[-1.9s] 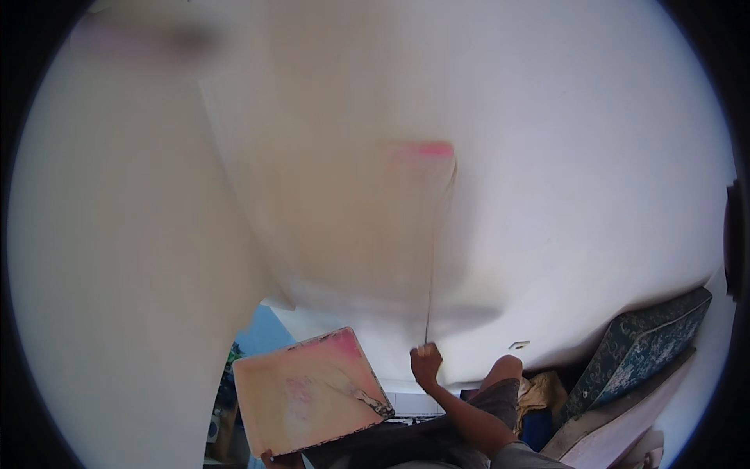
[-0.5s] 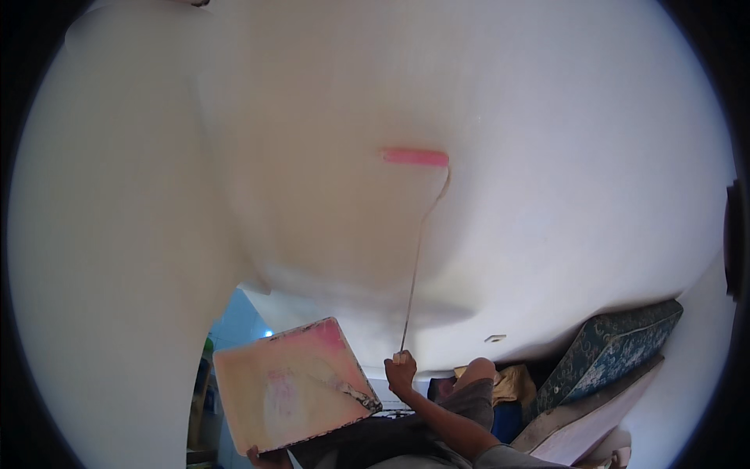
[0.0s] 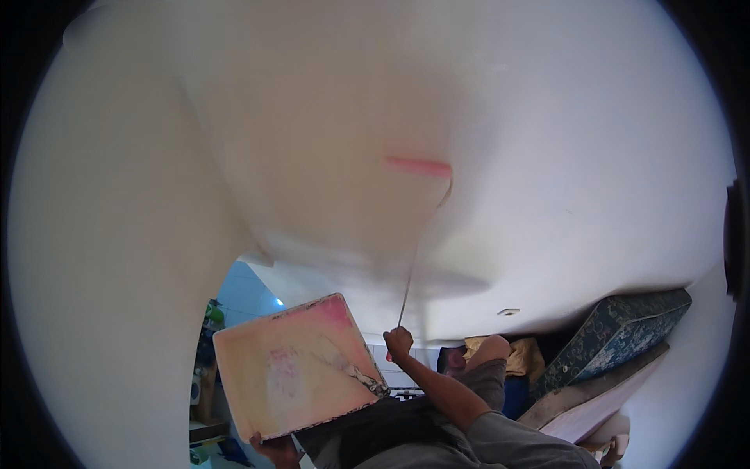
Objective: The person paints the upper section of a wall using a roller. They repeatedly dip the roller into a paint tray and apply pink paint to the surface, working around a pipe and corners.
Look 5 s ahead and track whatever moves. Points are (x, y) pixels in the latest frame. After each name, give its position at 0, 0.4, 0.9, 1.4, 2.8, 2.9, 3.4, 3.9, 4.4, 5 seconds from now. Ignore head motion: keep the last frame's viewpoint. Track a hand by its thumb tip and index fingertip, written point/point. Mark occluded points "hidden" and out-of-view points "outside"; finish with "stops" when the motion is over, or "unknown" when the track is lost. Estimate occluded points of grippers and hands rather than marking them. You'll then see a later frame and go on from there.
pink paint roller with long handle: (416, 244) (412, 263) (411, 299) (433, 210) (459, 192) (459, 188) (446, 161) (412, 79) (407, 107) (410, 251)
pink paint tray with a brush in it: (298, 368) (292, 375) (296, 372) (298, 369) (300, 359) (299, 359) (301, 357) (298, 355) (302, 354) (317, 346)
left hand: (253, 436)/(256, 415) (255, 441)/(255, 419) (252, 438)/(254, 417) (253, 434)/(253, 413) (255, 419)/(258, 401) (256, 418)/(259, 401) (256, 417)/(259, 400) (257, 413)/(259, 397) (259, 414)/(261, 401) (265, 399)/(270, 382)
right hand: (384, 334)/(388, 337) (383, 335)/(386, 338) (384, 364)/(388, 368) (381, 325)/(390, 325) (419, 324)/(425, 325) (422, 319)/(428, 319) (412, 300)/(420, 299) (401, 241)/(410, 238) (388, 260)/(397, 255) (503, 364)/(513, 354)

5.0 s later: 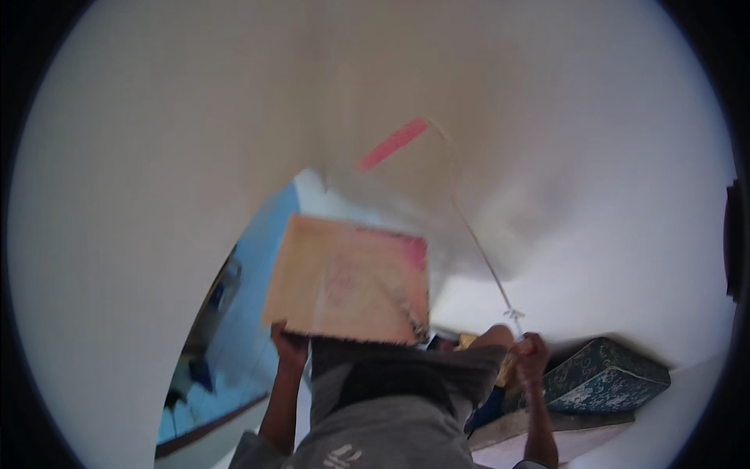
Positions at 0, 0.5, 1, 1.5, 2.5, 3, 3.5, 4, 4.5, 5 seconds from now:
pink paint roller with long handle: (461, 217) (405, 281) (407, 282) (431, 295) (427, 290) (442, 98) (431, 34) (414, 8) (418, 3) (444, 46)
pink paint tray with a brush in it: (349, 281) (346, 280) (349, 278) (352, 277) (344, 278) (328, 282) (334, 283) stops
left hand: (280, 323)/(288, 307) (281, 315)/(290, 298) (283, 308)/(292, 291) (285, 306)/(294, 288) (276, 317)/(285, 299) (269, 332)/(275, 311) (277, 330)/(282, 319) stops
right hand: (513, 344)/(524, 337) (509, 311)/(514, 301) (512, 288)/(515, 279) (538, 318)/(542, 306) (508, 365)/(517, 351) (447, 264)/(454, 258) (389, 174)/(394, 176) (370, 140)/(377, 147) (368, 134)/(377, 141) (396, 183)/(399, 188)

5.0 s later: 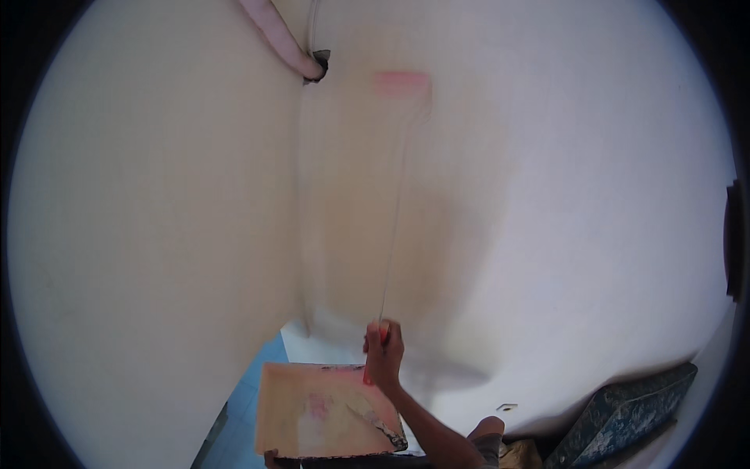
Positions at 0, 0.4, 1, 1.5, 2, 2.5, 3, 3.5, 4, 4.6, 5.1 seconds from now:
pink paint roller with long handle: (398, 199) (381, 208) (355, 256) (398, 262) (397, 268) (406, 215) (398, 204) (385, 251) (374, 224) (363, 307) (438, 292)
left hand: (275, 450)/(278, 443) (275, 448)/(278, 440) (273, 449)/(278, 432) stops
right hand: (373, 322)/(376, 325) (359, 326)/(363, 330) (322, 379)/(330, 379) (358, 388)/(364, 389) (359, 389)/(361, 392) (364, 351)/(364, 354) (351, 339)/(352, 345) (341, 393)/(346, 394) (328, 359)/(334, 361) (330, 444)/(342, 442) (401, 419)/(412, 419)

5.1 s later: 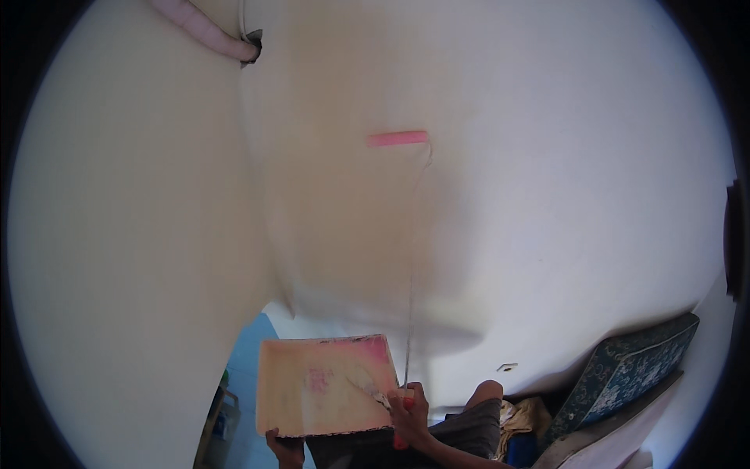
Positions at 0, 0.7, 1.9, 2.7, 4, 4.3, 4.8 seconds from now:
pink paint roller with long handle: (411, 258) (420, 240) (444, 380) (413, 380) (433, 385) (454, 319) (518, 239)
pink paint tray with a brush in it: (327, 386) (331, 386) (354, 368) (357, 368) (358, 369) (353, 373) (343, 382)
left hand: (273, 427)/(279, 412) (276, 429)/(282, 412) (294, 395)/(299, 380) (299, 393)/(304, 379) (293, 397)/(302, 383) (289, 405)/(297, 389) (283, 425)/(291, 410)
right hand: (389, 391)/(401, 390) (410, 374)/(423, 373) (550, 394)/(555, 389) (504, 380)/(508, 368) (508, 423)/(523, 410) (500, 422)/(515, 414) (495, 364)/(507, 363)

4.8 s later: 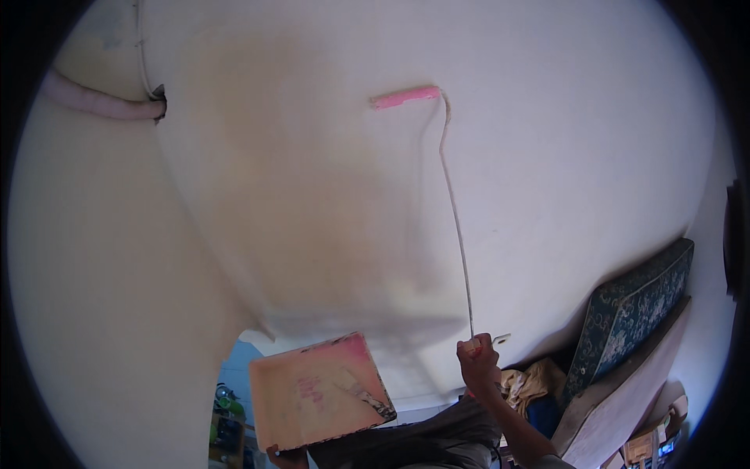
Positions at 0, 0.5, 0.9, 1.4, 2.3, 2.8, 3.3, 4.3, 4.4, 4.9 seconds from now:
pink paint roller with long handle: (455, 211) (437, 216) (443, 257) (424, 230) (472, 269) (468, 260) (456, 228) (434, 276) (428, 271) (461, 306)
right hand: (461, 349)/(475, 345) (440, 350)/(454, 349) (439, 399)/(452, 384) (433, 374)/(441, 363) (460, 404)/(466, 404) (460, 391)/(467, 394) (446, 376)/(454, 379) (445, 408)/(460, 404) (443, 405)/(458, 401) (467, 430)/(481, 428)

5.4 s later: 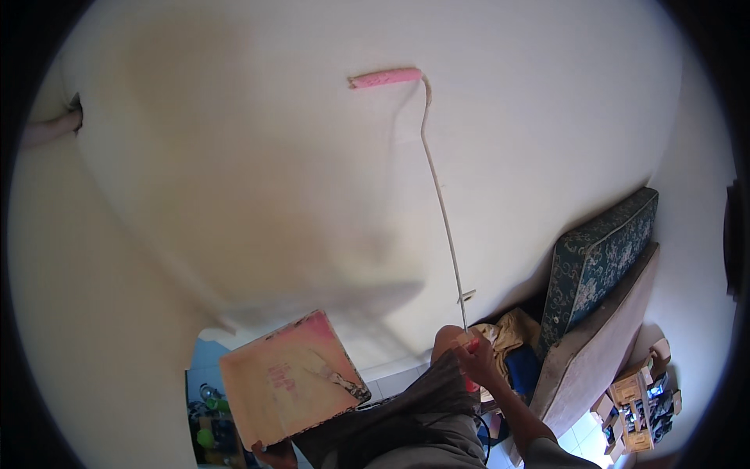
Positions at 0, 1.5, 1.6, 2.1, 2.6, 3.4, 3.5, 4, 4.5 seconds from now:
pink paint roller with long handle: (441, 199) (459, 215) (456, 231) (476, 199) (474, 209) (448, 185) (448, 210) (486, 233) (487, 210)
right hand: (454, 344)/(463, 343) (474, 352)/(475, 345) (469, 358)/(472, 354) (480, 332)/(487, 332) (476, 340)/(484, 338) (463, 333)/(468, 324) (464, 342)/(472, 338) (489, 352)/(496, 355) (489, 329)/(497, 332)

